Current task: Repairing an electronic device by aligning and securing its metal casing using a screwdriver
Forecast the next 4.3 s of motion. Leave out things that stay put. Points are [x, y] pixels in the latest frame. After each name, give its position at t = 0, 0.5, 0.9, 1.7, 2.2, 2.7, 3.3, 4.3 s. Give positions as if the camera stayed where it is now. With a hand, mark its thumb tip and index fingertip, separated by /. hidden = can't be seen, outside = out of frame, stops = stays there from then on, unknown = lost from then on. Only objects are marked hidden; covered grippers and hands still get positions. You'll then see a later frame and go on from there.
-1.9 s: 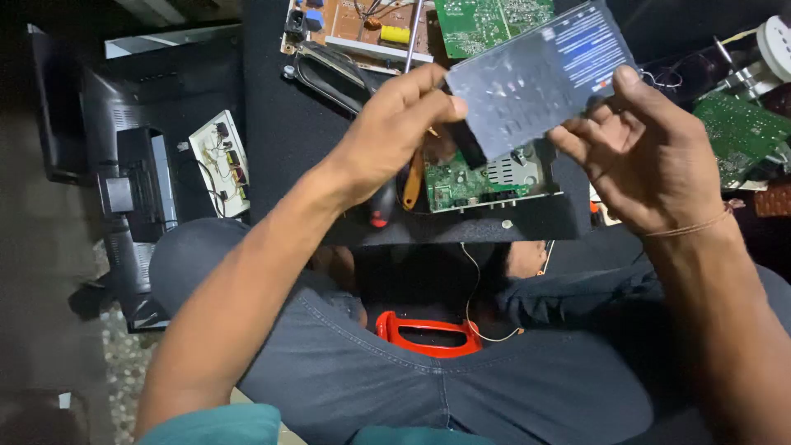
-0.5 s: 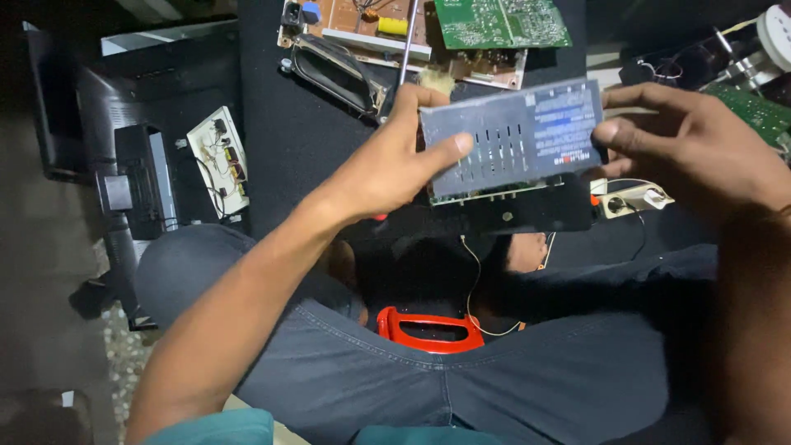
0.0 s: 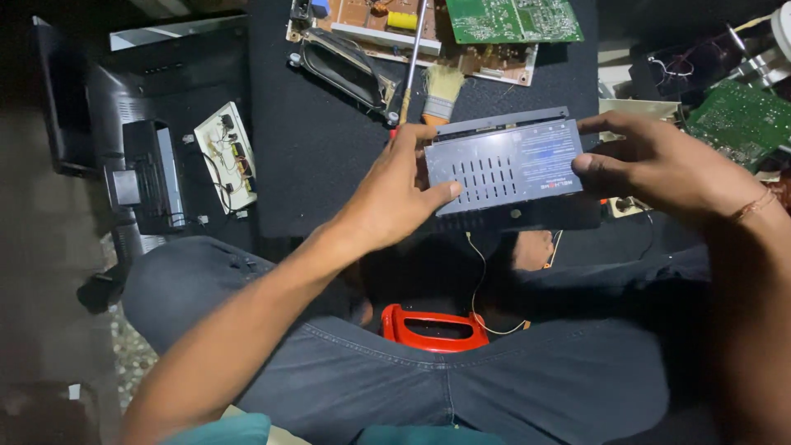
dark vented metal cover with blue label: [504, 167] [506, 156] [507, 155] [510, 151] [513, 155] [513, 157] [510, 152] [503, 117]
metal device chassis with circuit board: [499, 173] [499, 173] [499, 173] [499, 173] [499, 173] [516, 158] [514, 163] [524, 143]
left hand: [455, 188]/[436, 137] [457, 183]/[435, 124] [472, 204]/[442, 129] [457, 213]/[445, 120] [463, 222]/[444, 133] [468, 219]/[449, 135] [462, 210]/[457, 120] [459, 182]/[436, 107]
right hand: [578, 163]/[569, 131] [579, 155]/[573, 127] [580, 148]/[573, 127] [583, 135]/[570, 131] [585, 136]/[574, 129] [582, 136]/[574, 155] [580, 139]/[569, 153] [608, 107]/[580, 123]

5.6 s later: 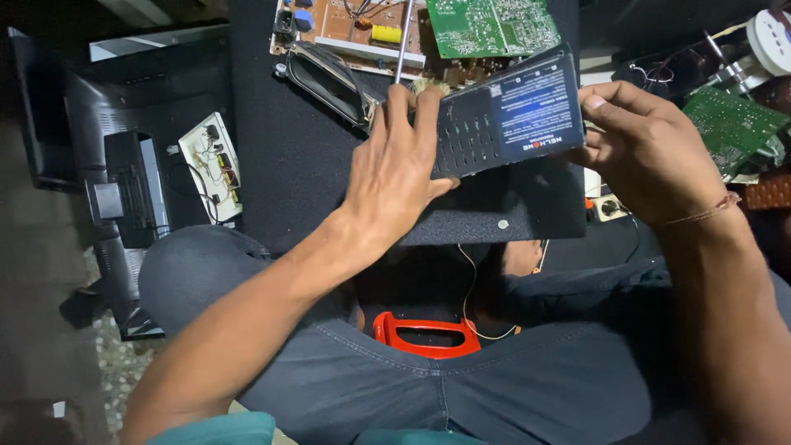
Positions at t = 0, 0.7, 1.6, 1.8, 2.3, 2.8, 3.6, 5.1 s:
dark vented metal cover with blue label: [504, 117] [502, 108] [497, 97] [498, 94] [496, 97] [492, 91] [493, 78] [486, 79]
metal device chassis with circuit board: [507, 138] [508, 138] [507, 130] [507, 129] [510, 127] [512, 123] [511, 117] [506, 114]
left hand: [454, 183]/[434, 99] [460, 192]/[442, 89] [443, 138]/[436, 90] [449, 140]/[437, 88] [462, 151]/[456, 82] [463, 144]/[455, 81] [461, 136]/[467, 66] [441, 118]/[481, 41]
right hand: [583, 101]/[572, 105] [586, 108]/[566, 104] [592, 87]/[560, 92] [593, 85]/[559, 94] [596, 96]/[565, 88] [595, 96]/[576, 78] [596, 94]/[580, 77] [536, 126]/[535, 104]

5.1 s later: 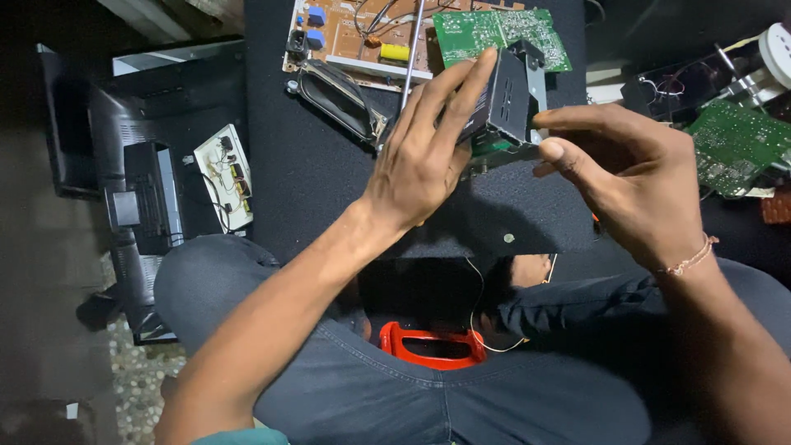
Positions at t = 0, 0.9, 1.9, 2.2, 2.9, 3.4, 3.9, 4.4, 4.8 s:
dark vented metal cover with blue label: [489, 99] [494, 111] [485, 102] [471, 106] [475, 112] [474, 110] [476, 109] stops
metal device chassis with circuit board: [509, 133] [511, 138] [492, 142] [475, 149] [479, 151] [485, 151] stops
left hand: [446, 134]/[484, 64] [480, 133]/[500, 70] [450, 133]/[499, 45] [460, 155]/[484, 66] [424, 144]/[452, 87] [414, 148]/[473, 71] stops
right hand: [539, 145]/[538, 124] [500, 163]/[534, 50] [504, 157]/[523, 61] [511, 147]/[510, 67] [510, 153]/[513, 72] [508, 159]/[531, 61] [511, 159]/[536, 60] stops

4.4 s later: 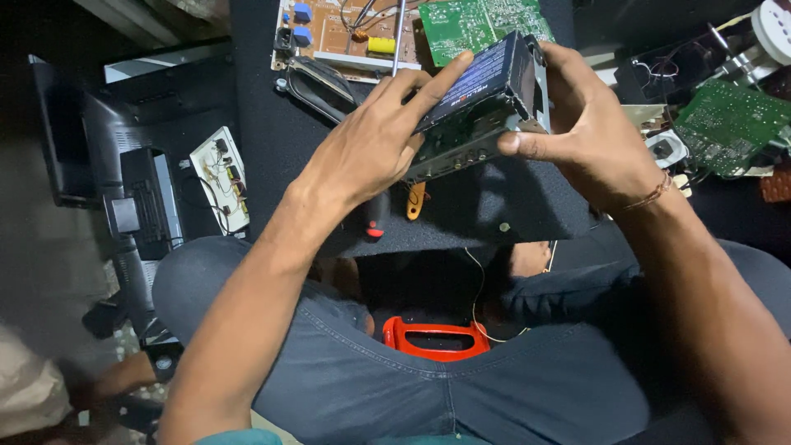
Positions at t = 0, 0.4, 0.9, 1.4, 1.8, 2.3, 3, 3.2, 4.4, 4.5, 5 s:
metal device chassis with circuit board: [477, 138] [477, 137] [474, 138] [467, 139] [469, 139] [465, 141] [462, 144] [460, 145] [456, 155] stops
left hand: [410, 139]/[463, 56] [408, 137]/[461, 54] [399, 134]/[459, 51] [399, 130]/[454, 52] [397, 131]/[454, 53] [391, 130]/[453, 56] [389, 128]/[451, 55] [387, 124]/[451, 53] [405, 113]/[454, 62] [394, 106]/[456, 61] [394, 109]/[459, 68]
right hand: [504, 146]/[521, 46] [505, 147]/[521, 45] [504, 146]/[527, 45] [495, 152]/[519, 48] [495, 150]/[524, 46] [493, 152]/[521, 48] [491, 156]/[519, 54] [489, 158]/[514, 55] [483, 169]/[504, 67] stops

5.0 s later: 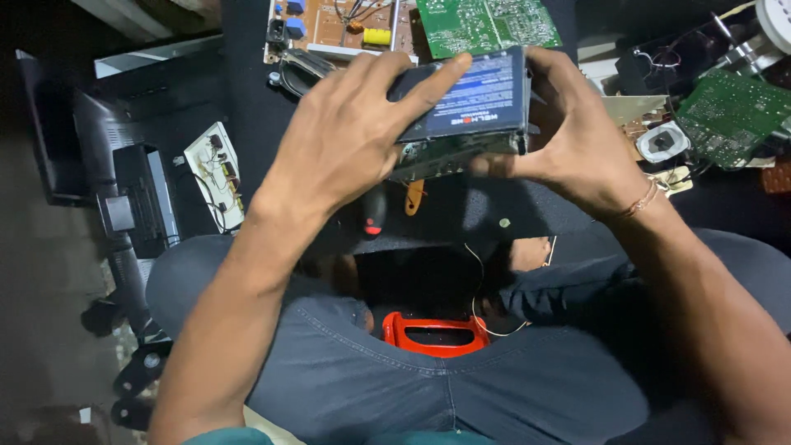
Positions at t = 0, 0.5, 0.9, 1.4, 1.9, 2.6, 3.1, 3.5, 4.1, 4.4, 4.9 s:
dark vented metal cover with blue label: [452, 98] [448, 96] [446, 94] [446, 93] [444, 93] [445, 99] [451, 96] [448, 99] [451, 93] [462, 102] [472, 109]
metal device chassis with circuit board: [457, 153] [456, 152] [456, 148] [456, 147] [457, 145] [459, 142] [462, 145] [459, 147] [461, 143] [467, 147] [474, 151]
left hand: [391, 104]/[458, 60] [377, 119]/[455, 60] [369, 121]/[451, 55] [368, 119]/[452, 53] [373, 124]/[448, 53] [386, 130]/[451, 61] [375, 112]/[457, 59] [376, 102]/[455, 57] [395, 121]/[451, 57] [402, 114]/[463, 65] [417, 113]/[474, 75]
right hand: [478, 169]/[505, 56] [479, 162]/[508, 58] [474, 165]/[507, 59] [475, 163]/[511, 61] [476, 166]/[511, 59] [496, 165]/[517, 42] [492, 170]/[514, 41] [489, 171]/[515, 43] [487, 171]/[516, 43] [488, 168]/[521, 47] [489, 175]/[520, 46]

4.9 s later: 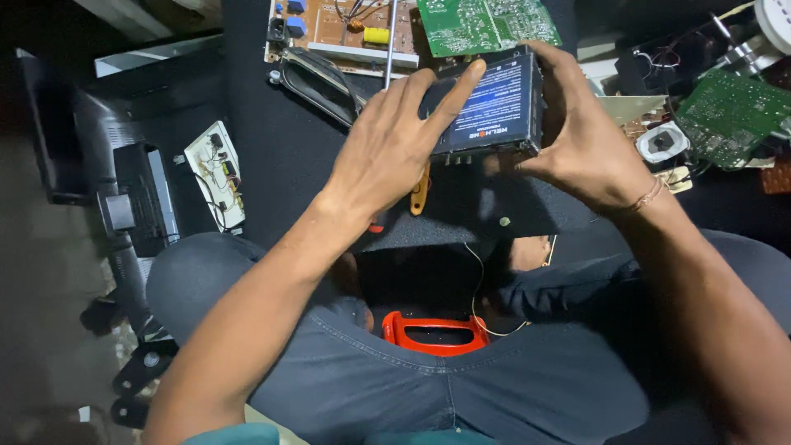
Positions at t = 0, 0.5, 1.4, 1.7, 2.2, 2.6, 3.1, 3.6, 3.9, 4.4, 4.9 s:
dark vented metal cover with blue label: [472, 106] [470, 102] [468, 100] [468, 100] [457, 93] [470, 76] [475, 72] [469, 74] [481, 60] [491, 43] [499, 38]
metal device chassis with circuit board: [475, 148] [473, 147] [473, 146] [470, 148] [465, 133] [472, 117] [476, 109] [474, 112] [483, 97] [496, 81] [501, 73]
left hand: [417, 111]/[474, 72] [426, 106]/[465, 59] [424, 97]/[471, 64] [430, 133]/[459, 62] [381, 165]/[413, 68] [405, 149]/[412, 66] [400, 121]/[416, 59] [408, 140]/[415, 58] [416, 125]/[401, 47] [422, 95]/[425, 57] [432, 88]/[426, 52]
right hand: [489, 172]/[520, 43] [501, 170]/[522, 35] [503, 165]/[517, 43] [505, 163]/[522, 35] [513, 135]/[513, 44] [526, 102]/[508, 63] [532, 88]/[539, 77] [525, 93]/[523, 40] [528, 99]/[537, 34] [563, 57]/[541, 45] [578, 51]/[569, 49]

